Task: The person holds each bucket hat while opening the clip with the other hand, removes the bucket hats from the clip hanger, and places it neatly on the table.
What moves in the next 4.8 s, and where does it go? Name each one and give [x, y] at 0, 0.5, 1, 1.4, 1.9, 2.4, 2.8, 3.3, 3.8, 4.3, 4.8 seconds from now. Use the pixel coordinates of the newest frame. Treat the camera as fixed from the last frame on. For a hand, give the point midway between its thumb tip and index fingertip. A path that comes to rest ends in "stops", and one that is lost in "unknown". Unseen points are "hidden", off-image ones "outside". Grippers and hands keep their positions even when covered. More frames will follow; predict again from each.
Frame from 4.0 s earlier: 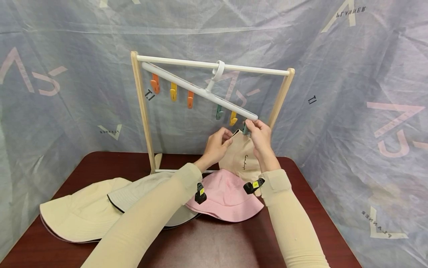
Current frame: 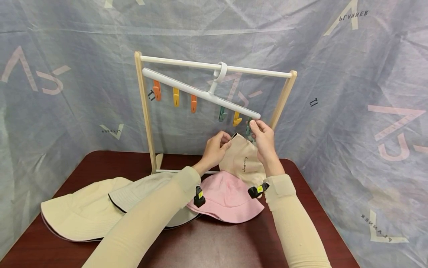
white hanger with colored clips: [208, 96] [208, 96] [210, 97] [212, 97] [215, 97] stops
right hand: [251, 120] [251, 120] [253, 120] [257, 118] [259, 120] [263, 124] [272, 133] [281, 151] [279, 162] [272, 168] [267, 172]

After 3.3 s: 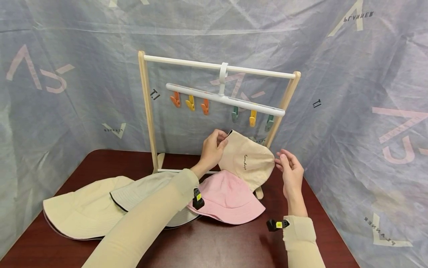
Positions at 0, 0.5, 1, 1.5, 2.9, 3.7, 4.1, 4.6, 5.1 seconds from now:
cream bucket hat with script lettering: [246, 160] [246, 160] [246, 160] [246, 160] [248, 158] [251, 158] [253, 161] [261, 166] [269, 173]
right hand: [283, 152] [281, 163] [274, 169] [269, 173] [269, 171] [277, 168] [282, 165] [289, 164] [294, 163]

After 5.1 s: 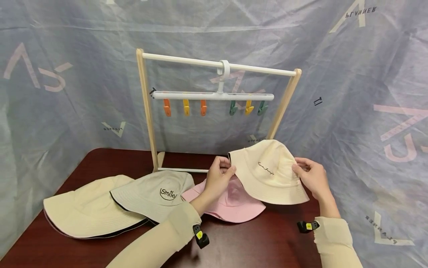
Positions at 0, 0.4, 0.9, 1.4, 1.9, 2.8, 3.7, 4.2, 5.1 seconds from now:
cream bucket hat with script lettering: [269, 172] [274, 179] [278, 184] [280, 188] [282, 192] [281, 195] stops
left hand: [234, 165] [240, 177] [244, 186] [248, 192] [251, 195] [252, 200] [251, 202] [251, 203] [245, 200]
right hand: [294, 162] [295, 165] [295, 169] [296, 171] [298, 174] [294, 176] [291, 177] stops

